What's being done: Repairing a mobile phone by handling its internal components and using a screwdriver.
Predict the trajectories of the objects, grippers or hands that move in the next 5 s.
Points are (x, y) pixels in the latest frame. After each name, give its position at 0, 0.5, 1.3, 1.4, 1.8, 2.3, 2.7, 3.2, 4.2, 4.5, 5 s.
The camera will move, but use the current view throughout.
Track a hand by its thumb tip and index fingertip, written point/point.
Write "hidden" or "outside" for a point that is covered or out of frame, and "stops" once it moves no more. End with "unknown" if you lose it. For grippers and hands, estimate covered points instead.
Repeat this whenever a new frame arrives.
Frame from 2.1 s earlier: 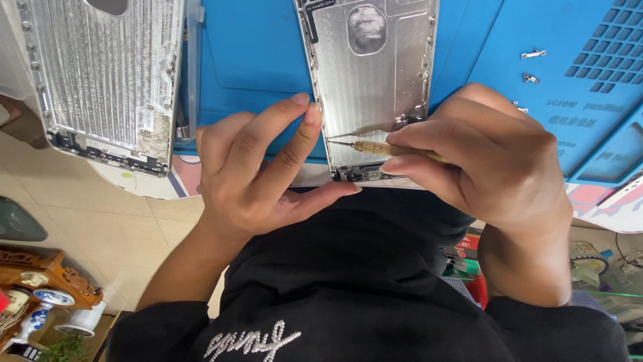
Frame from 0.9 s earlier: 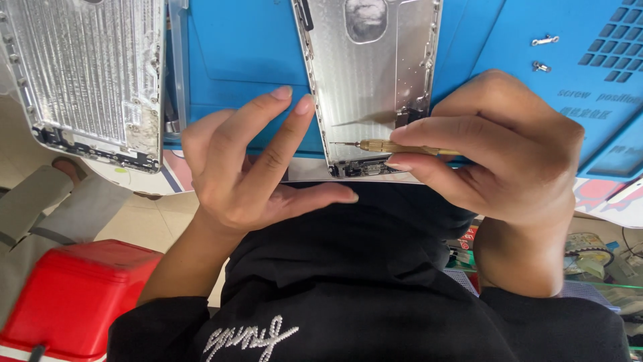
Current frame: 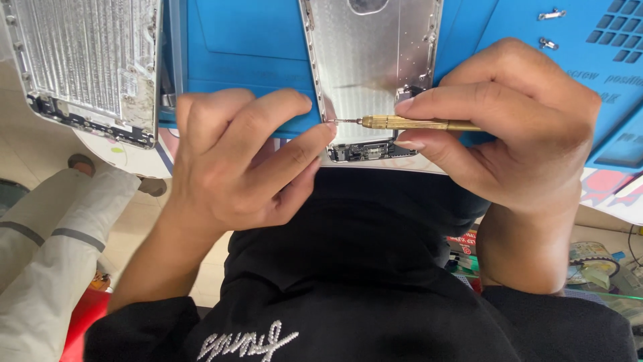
gold precision screwdriver: (412, 124) (407, 116) (423, 109) (427, 111) (422, 112) (369, 120) (428, 136) (413, 154) (450, 167) (435, 172) (434, 173)
left hand: (313, 148)/(330, 129) (298, 122)/(309, 118) (304, 104)/(291, 88) (303, 104)/(290, 92) (275, 125)/(267, 116) (274, 125)/(269, 121) (297, 182)/(247, 151) (318, 188)/(294, 175) (325, 165)/(299, 161) stops
right hand: (400, 137)/(413, 101) (388, 130)/(405, 95) (402, 127)/(428, 92) (406, 130)/(429, 94) (420, 105)/(436, 94) (357, 114)/(363, 102) (431, 126)/(440, 111) (396, 147)/(415, 141) (457, 180)/(461, 143) (428, 191)/(429, 148) (421, 185)/(424, 147)

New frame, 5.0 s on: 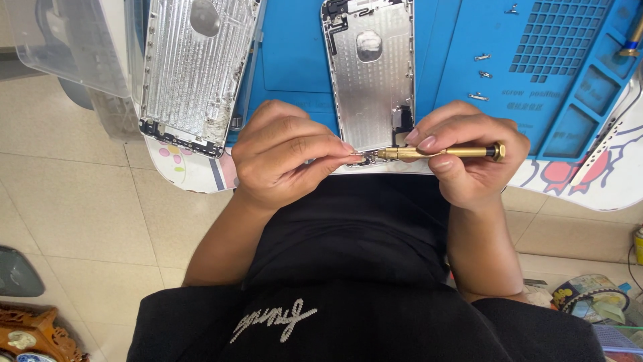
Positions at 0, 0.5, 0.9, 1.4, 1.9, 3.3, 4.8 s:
gold precision screwdriver: (437, 153) (435, 153) (435, 153) (434, 153) (433, 153) (409, 151) (409, 145)
left hand: (361, 158)/(347, 149) (362, 161)/(346, 150) (363, 161)/(345, 149) (362, 159)/(346, 149) (362, 160)/(346, 148) (317, 142)/(324, 137) (326, 138)/(320, 136)
right hand: (430, 158)/(428, 140) (428, 158)/(429, 141) (430, 160)/(431, 140) (429, 161)/(430, 140) (429, 160)/(430, 139) (394, 149)/(404, 143) (391, 143)/(396, 137)

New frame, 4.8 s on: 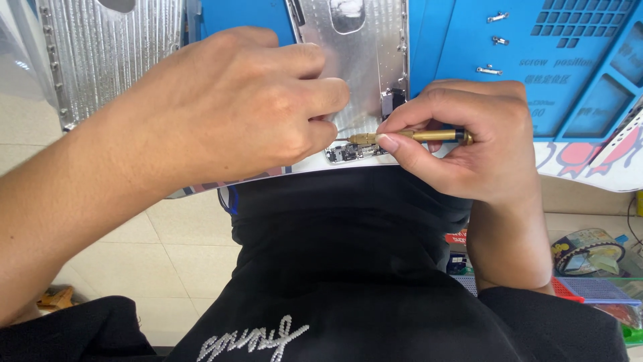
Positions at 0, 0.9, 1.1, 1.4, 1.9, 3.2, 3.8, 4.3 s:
gold precision screwdriver: (407, 137) (406, 133) (404, 131) (400, 132) (400, 130) (394, 126) stops
smooth silver phone housing: (357, 56) (355, 51) (355, 49) (355, 49) (355, 48) (350, 47) (346, 47) (344, 44)
left hand: (299, 132)/(291, 129) (307, 105)/(304, 114) (303, 110)/(302, 115) (303, 110)/(304, 111) (303, 114)/(304, 115) (293, 120)/(312, 105) (287, 125)/(307, 105) (281, 141)/(305, 104)
right hand: (383, 134)/(390, 126) (384, 138)/(390, 121) (383, 140)/(391, 120) (375, 152)/(386, 119) (377, 148)/(387, 125) (366, 139)/(380, 123) (355, 132)/(377, 123) (360, 125)/(383, 118)

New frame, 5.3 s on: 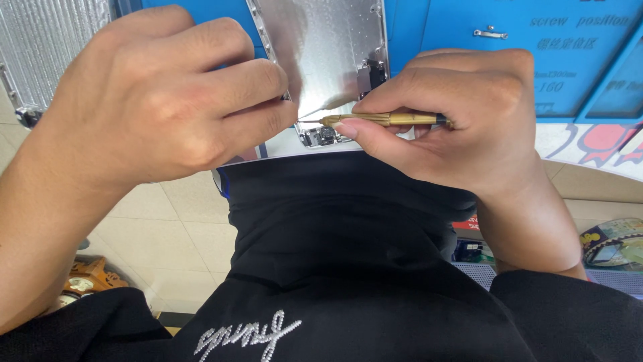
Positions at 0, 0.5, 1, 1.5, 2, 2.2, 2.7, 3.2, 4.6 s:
smooth silver phone housing: (323, 26) (326, 27) (326, 26) (326, 25) (326, 25) (325, 28) (326, 28) (327, 29) (270, 63)
left hand: (265, 108)/(283, 88) (269, 112)/(285, 94) (271, 125)/(285, 93) (269, 105)/(284, 93) (262, 127)/(282, 96) (269, 99)/(283, 94) (266, 117)/(283, 93) (271, 100)/(283, 94) (323, 148)/(289, 91)
right hand: (342, 119)/(368, 110) (341, 122)/(366, 113) (341, 125)/(368, 115) (346, 130)/(359, 107) (344, 130)/(366, 109) (348, 130)/(362, 112) (346, 134)/(356, 113) (342, 128)/(362, 113) (355, 125)/(373, 105)

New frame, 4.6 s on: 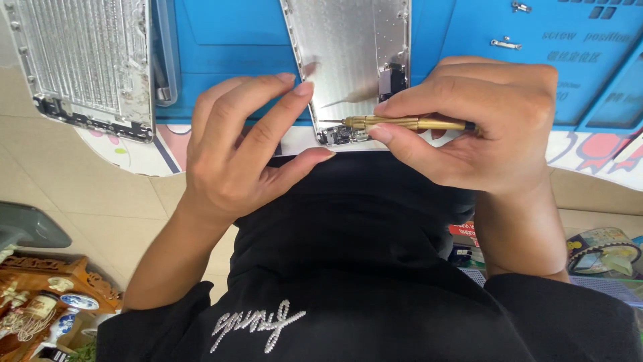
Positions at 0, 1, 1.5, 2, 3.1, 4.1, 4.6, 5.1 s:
gold precision screwdriver: (404, 123) outside outside outside (412, 244) (411, 243) (416, 260) (422, 271)
small metal bracket: hidden outside outside outside hidden (358, 274) (360, 283) (358, 254)
left hand: (335, 145)/(309, 88) (308, 159)/(263, 118) (310, 157)/(273, 115) (310, 152)/(277, 116) (365, 302)/(357, 293) (357, 290)/(343, 284) (356, 305)/(353, 289) (343, 254)/(341, 253)
right hand: (370, 123)/(388, 104) outside outside outside (367, 260)/(366, 256) (368, 262)/(365, 259) (363, 267)/(364, 265) (366, 249)/(376, 242)

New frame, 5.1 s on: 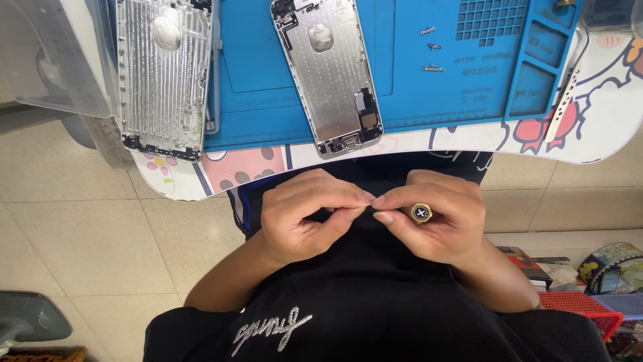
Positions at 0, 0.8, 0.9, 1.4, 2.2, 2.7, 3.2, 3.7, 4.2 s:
gold precision screwdriver: (421, 213) (404, 211) (405, 214) (393, 208) (448, 166) (428, 154) (345, 96) (403, 127) (402, 147)
smooth silver phone housing: (328, 70) (328, 70) (328, 70) (328, 70) (327, 68) (291, 64) (253, 72) (270, 73) (318, 132)
small metal bracket: (372, 204) hidden hidden hidden (417, 169) (397, 160) (316, 108) (369, 137) hidden
left hand: (361, 202)/(360, 197) (369, 201)/(366, 182) (373, 205)/(375, 188) (367, 208)/(387, 194) (368, 148)/(385, 134) (332, 159)/(321, 148) (291, 158)/(265, 147) (319, 134)/(249, 93) (324, 185)/(253, 121)
right hand: (378, 208)/(383, 197) (372, 208)/(379, 194) (374, 210)/(380, 199) (382, 209)/(382, 201) (429, 167)/(433, 166) (410, 155)/(413, 153) (334, 102)/(332, 102) (382, 129)/(385, 129) (375, 157)/(373, 155)

